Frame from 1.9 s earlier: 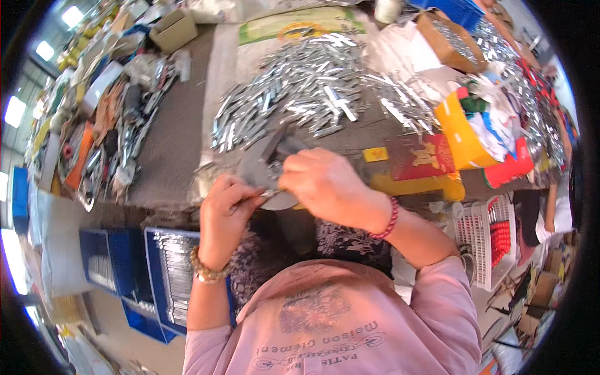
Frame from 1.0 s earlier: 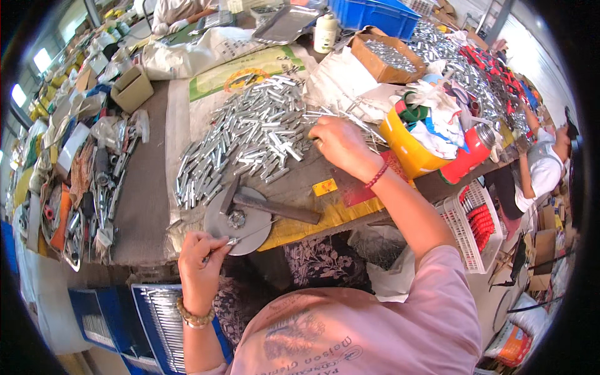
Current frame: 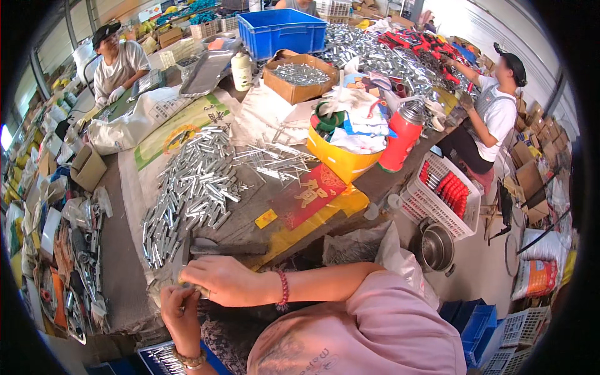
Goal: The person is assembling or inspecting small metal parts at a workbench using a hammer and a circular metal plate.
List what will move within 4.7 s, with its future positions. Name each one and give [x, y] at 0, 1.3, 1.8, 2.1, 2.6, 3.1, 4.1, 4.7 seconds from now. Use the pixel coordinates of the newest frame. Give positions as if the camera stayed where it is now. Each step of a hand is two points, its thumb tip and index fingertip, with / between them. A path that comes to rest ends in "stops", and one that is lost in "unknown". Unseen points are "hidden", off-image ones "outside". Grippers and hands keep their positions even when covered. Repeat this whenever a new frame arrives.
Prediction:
hammer with dark handle: [219, 249] [219, 249] [213, 247] [212, 268] [216, 243] [222, 236] stops
silver socket with hinged rod: [191, 289] [197, 286] [208, 281] [206, 283] [210, 280] [201, 294] [207, 294] [168, 361]
left hand: [196, 296]/[191, 293] [205, 292]/[199, 292] [204, 290]/[198, 285] [204, 292]/[198, 286] [204, 289]/[198, 284] [192, 299]/[185, 287] [209, 304]/[182, 291] [170, 358]/[164, 360]
right hand: [199, 288]/[187, 280] [210, 286]/[193, 282] [236, 250]/[218, 241] [246, 272]/[212, 272] [238, 250]/[223, 246] [234, 300]/[230, 291] [246, 315]/[233, 305] [243, 255]/[236, 244]

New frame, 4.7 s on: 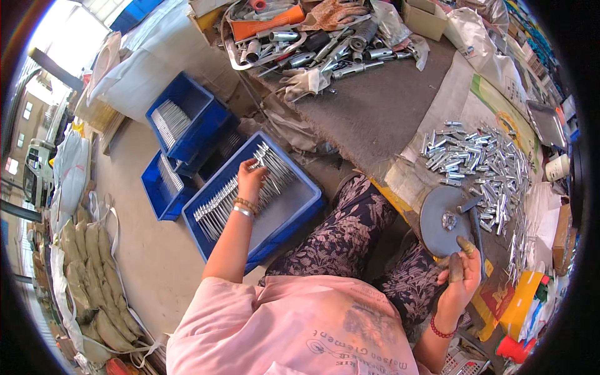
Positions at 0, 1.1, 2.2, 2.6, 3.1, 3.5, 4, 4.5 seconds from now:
silver metal socket: hidden hidden [384, 163] [399, 141] [399, 142] [389, 140] [383, 141] [383, 144]
bunch of thin steel rods: [517, 251] [517, 251] [517, 251] [512, 227] [507, 217] [509, 227] [496, 233] [496, 233]
left hand: [266, 167]/[258, 159] [369, 121]/[372, 109] [403, 148]/[409, 123] [410, 149]/[408, 123] [409, 150]/[410, 125] [392, 139]/[400, 113] [388, 144]/[396, 116] [391, 148]/[400, 120]
right hand: [457, 255]/[461, 241] [444, 260]/[447, 246] [469, 266]/[478, 258] [512, 244]/[516, 241] [507, 237]/[511, 233] [493, 241]/[499, 234] [514, 260]/[520, 253] [516, 252]/[520, 248]

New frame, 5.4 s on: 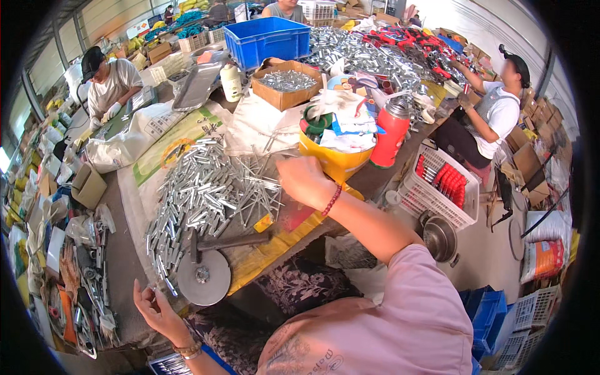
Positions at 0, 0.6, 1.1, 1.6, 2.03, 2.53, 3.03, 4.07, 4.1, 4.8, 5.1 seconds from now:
silver metal socket: [151, 295] [151, 295] [151, 294] [196, 290] [203, 292] [206, 290] stops
thin steel rod: hidden hidden [249, 189] [223, 280] [216, 279] [218, 281] [218, 283] [225, 277] stops
left hand: [154, 292]/[135, 281] [153, 293]/[134, 281] [155, 291]/[135, 279] [196, 299]/[189, 290] [205, 298]/[197, 291] stops
right hand: [282, 176]/[282, 172] [259, 189]/[251, 176] [249, 195]/[246, 182] [238, 270]/[229, 269] [231, 272]/[230, 272] [230, 275]/[226, 272] [223, 277]/[223, 278] [260, 192]/[257, 187] [262, 192]/[259, 186] [261, 185]/[258, 184] [259, 186]/[259, 184]

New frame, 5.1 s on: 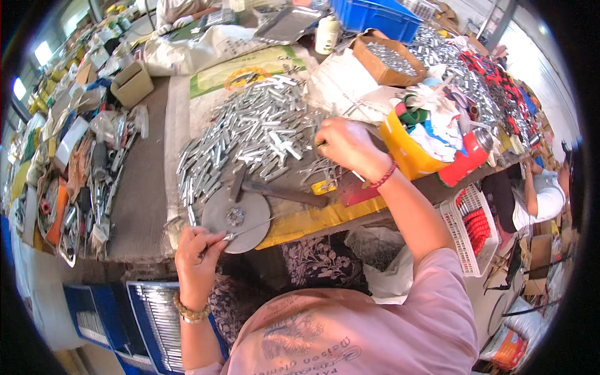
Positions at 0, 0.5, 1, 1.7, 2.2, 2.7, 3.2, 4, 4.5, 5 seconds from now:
hammer with dark handle: [273, 191] [273, 191] [273, 191] [273, 191] [273, 191] [266, 198] [246, 224] [250, 221] [255, 186] [260, 186]
thin steel rod: [252, 228] [249, 227] [250, 226] [238, 231] [238, 235] [257, 222] [245, 231] [247, 227] [249, 224] [243, 228]
right hand: [321, 147]/[321, 145] [312, 149]/[313, 150] [264, 203]/[267, 198] [241, 230]/[241, 227] [249, 231]/[242, 221] [280, 210]/[263, 191] [276, 240]/[243, 228] [272, 236]/[248, 220] [265, 208]/[256, 200] [262, 222]/[260, 219]

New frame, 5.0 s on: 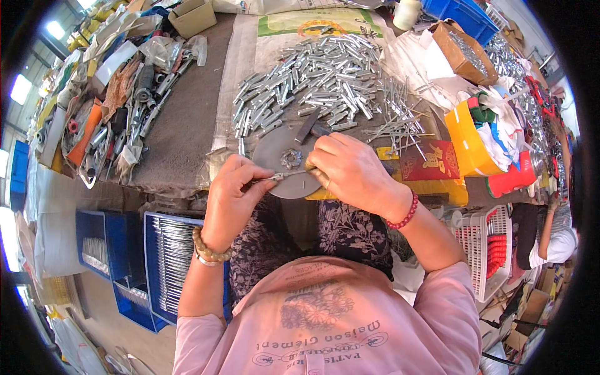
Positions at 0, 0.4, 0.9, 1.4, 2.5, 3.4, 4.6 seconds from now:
silver metal socket: [277, 177] [278, 176] [279, 174] [267, 173] [244, 169] [247, 168] [257, 166]
thin steel rod: [297, 172] [298, 172] [297, 171] [284, 169] hidden hidden [277, 164]
left hand: [268, 185]/[267, 175] [270, 184]/[268, 173] [272, 182]/[271, 173] [255, 181]/[252, 176] [259, 169]/[248, 169] stops
right hand: [319, 171]/[319, 167] [318, 174]/[321, 168] [317, 183]/[320, 178] [290, 197]/[296, 195] [266, 178]/[271, 174] [256, 184]/[265, 170] [287, 180]/[294, 171]

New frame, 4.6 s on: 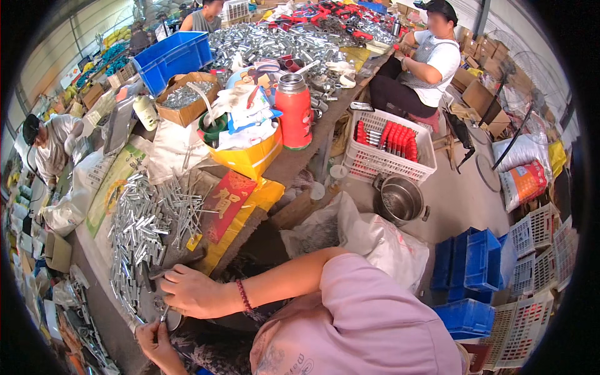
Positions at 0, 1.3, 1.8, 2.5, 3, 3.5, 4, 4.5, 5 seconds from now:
silver metal socket: [162, 319] [178, 319] [176, 322] outside outside hidden hidden hidden hidden
thin steel rod: [167, 308] [200, 325] [199, 330] outside outside hidden hidden hidden hidden
silver metal socket: [143, 319] [143, 319] [143, 319] [143, 319] [143, 319] [143, 319] [145, 323] [145, 326] [158, 321]
left hand: [160, 321]/[160, 324] [182, 329]/[163, 321] [186, 331]/[163, 326] outside outside [143, 353]/[136, 348] [153, 331]/[143, 325] [154, 333]/[147, 332] [167, 325]/[159, 321]
right hand: [179, 312]/[176, 303] [209, 332]/[206, 330] [215, 337]/[208, 334] [187, 276]/[171, 267] [191, 276]/[181, 270] [188, 290]/[175, 287] [200, 233]/[190, 228] [198, 221]/[194, 222] [199, 225]/[193, 228]

